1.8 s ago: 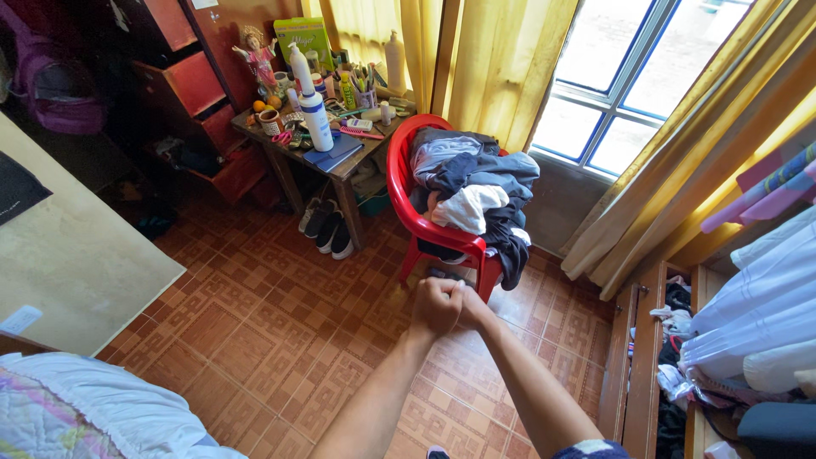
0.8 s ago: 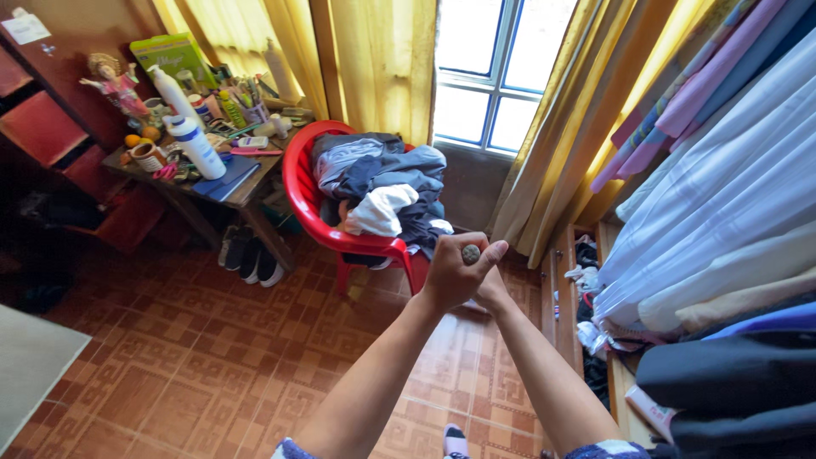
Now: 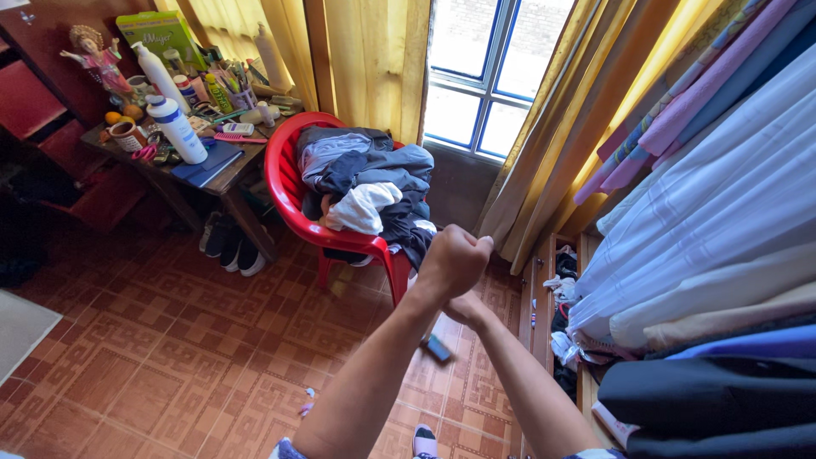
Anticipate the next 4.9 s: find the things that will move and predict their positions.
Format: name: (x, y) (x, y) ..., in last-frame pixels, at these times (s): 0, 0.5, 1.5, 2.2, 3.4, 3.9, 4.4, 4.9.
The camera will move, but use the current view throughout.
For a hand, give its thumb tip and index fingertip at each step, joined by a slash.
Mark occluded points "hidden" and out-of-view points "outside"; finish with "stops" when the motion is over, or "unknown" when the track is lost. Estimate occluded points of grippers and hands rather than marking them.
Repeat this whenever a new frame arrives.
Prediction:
broom with wooden handle and blue head: (444, 312) (463, 354) (279, 420) outside outside outside outside outside
crumpled pink wrapper: (306, 409) (306, 409) (306, 409) (306, 409) (306, 409) (306, 409) outside outside
left hand: (487, 237)/(475, 265) (482, 318)/(465, 343) (242, 354)/(237, 394) (273, 444)/outside outside outside outside outside
right hand: (424, 295)/(424, 285) (441, 335)/(445, 323) (255, 400)/(282, 395) (273, 397)/(244, 424) outside outside outside outside

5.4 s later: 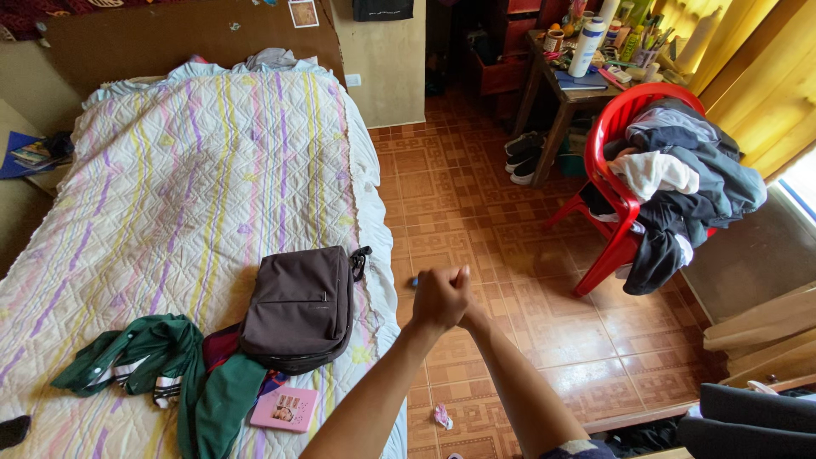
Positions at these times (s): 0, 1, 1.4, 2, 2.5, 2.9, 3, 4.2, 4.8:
broom with wooden handle and blue head: (446, 291) (426, 292) (426, 313) (554, 311) (460, 354) (478, 456) outside outside outside
left hand: (467, 268)/(454, 292) (475, 286)/(444, 308) (494, 284)/(476, 304) (631, 269)/(593, 286) (539, 394)/(507, 392) outside outside outside unknown
right hand: (423, 303)/(425, 292) (407, 281)/(398, 271) (414, 308)/(409, 299) (491, 316)/(490, 306) (511, 349)/(484, 331) (486, 405)/(482, 388) (477, 424)/(480, 414) outside outside

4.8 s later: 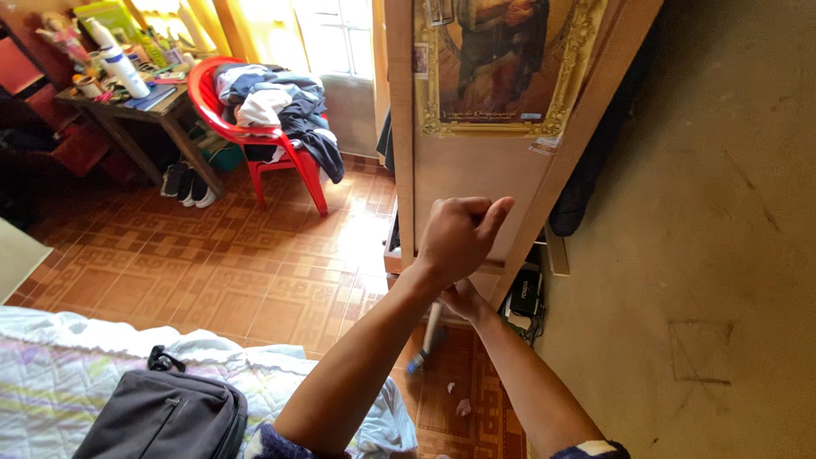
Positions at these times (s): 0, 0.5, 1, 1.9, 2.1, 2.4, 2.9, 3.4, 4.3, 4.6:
broom with wooden handle and blue head: (440, 303) (494, 282) (515, 288) (543, 298) (546, 300) (551, 298) (550, 305) (547, 301) (543, 324) (539, 312)
left hand: (509, 201)/(491, 228) (557, 235)/(534, 250) (595, 233)/(567, 252) (645, 254)/(610, 269) (650, 256)/(613, 272) (653, 256)/(614, 269) (651, 266)/(611, 278) (647, 259)/(613, 271) (633, 292)/(594, 301) (641, 280)/(607, 291)
right hand: (429, 278)/(426, 268) (455, 270)/(455, 261) (470, 272)/(471, 263) (500, 278)/(503, 268) (502, 279)/(506, 269) (508, 280)/(512, 269) (508, 279)/(513, 268) (505, 278)/(510, 265) (511, 297)/(512, 284) (513, 285)/(514, 273)

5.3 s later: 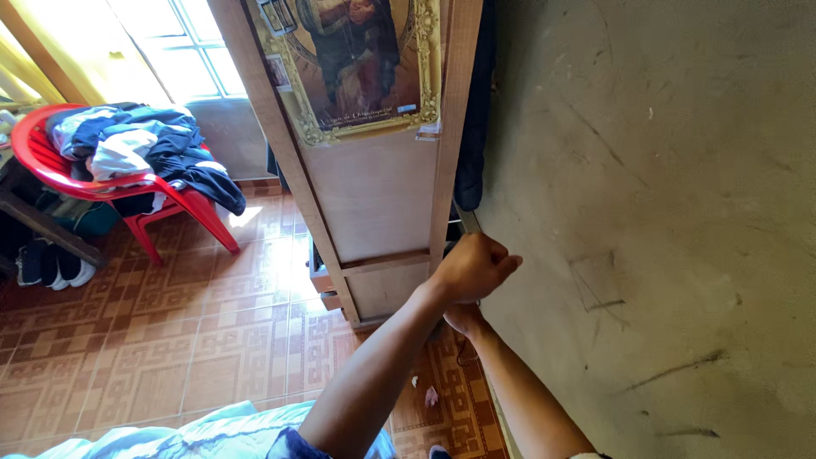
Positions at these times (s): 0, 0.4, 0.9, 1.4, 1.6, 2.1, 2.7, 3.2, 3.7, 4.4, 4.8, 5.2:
broom with wooden handle and blue head: (459, 309) (472, 309) (472, 321) (463, 320) (465, 331) (455, 378) (443, 417) outside outside outside outside outside
crumpled pink wrapper: (431, 397) (431, 397) (431, 397) (431, 397) (431, 397) (431, 397) (431, 397) outside outside stops
left hand: (517, 258)/(493, 277) (528, 278)/(500, 289) (532, 265)/(511, 287) (529, 294)/(517, 310) (534, 314)/(515, 332) (524, 338)/(488, 351) (501, 394)/(488, 411) outside outside outside outside outside
right hand: (428, 287)/(429, 276) (451, 267)/(440, 274) (440, 296)/(442, 285) (464, 296)/(462, 285) (450, 315)/(467, 295) (434, 316)/(429, 315) (450, 349)/(434, 344) outside/(451, 439) outside outside outside outside

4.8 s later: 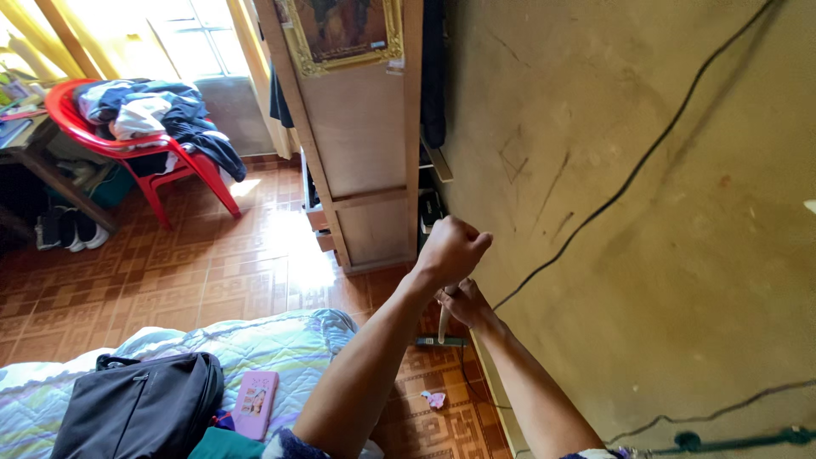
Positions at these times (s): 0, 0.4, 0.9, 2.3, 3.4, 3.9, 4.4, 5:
broom with wooden handle and blue head: (447, 301) (449, 326) (448, 350) outside outside outside outside outside
left hand: (486, 233)/(466, 259) (489, 260)/(470, 282) (506, 355)/(478, 366) outside outside outside outside unknown
right hand: (435, 287)/(437, 287) (429, 295)/(424, 283) (440, 329)/(435, 327) outside outside outside outside outside

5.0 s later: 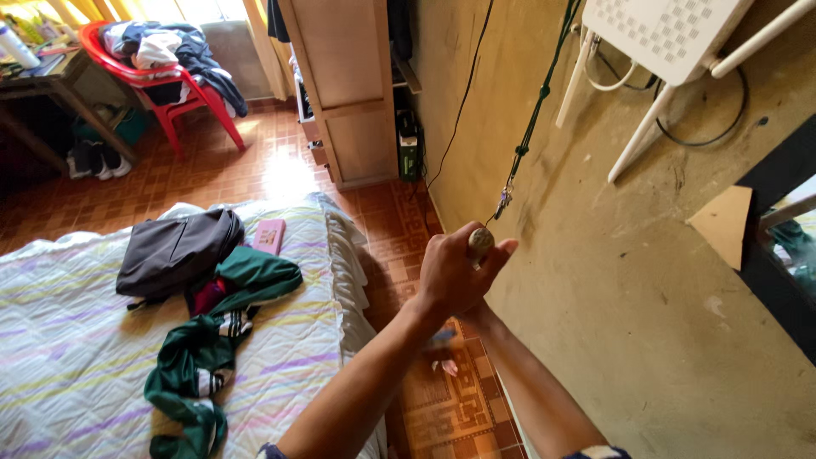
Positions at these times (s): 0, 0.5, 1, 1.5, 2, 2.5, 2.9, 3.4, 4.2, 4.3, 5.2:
broom with wooden handle and blue head: (467, 283) (455, 311) (473, 361) (463, 443) outside outside outside outside outside outside outside
crumpled pink wrapper: (449, 367) (449, 367) (456, 407) (453, 456) stops
small white paper scrap: (435, 366) (441, 401) (447, 437) (430, 452) stops
left hand: (512, 244)/(480, 257) (491, 324)/(484, 330) (499, 335)/(493, 347) (534, 411)/(489, 435) outside outside outside outside outside outside outside
right hand: (438, 269)/(428, 266) (457, 314)/(451, 309) (439, 341)/(434, 330) (439, 384)/(428, 363) (487, 420)/(472, 399) (504, 438)/(504, 407) (508, 447)/(511, 431) outside outside outside outside

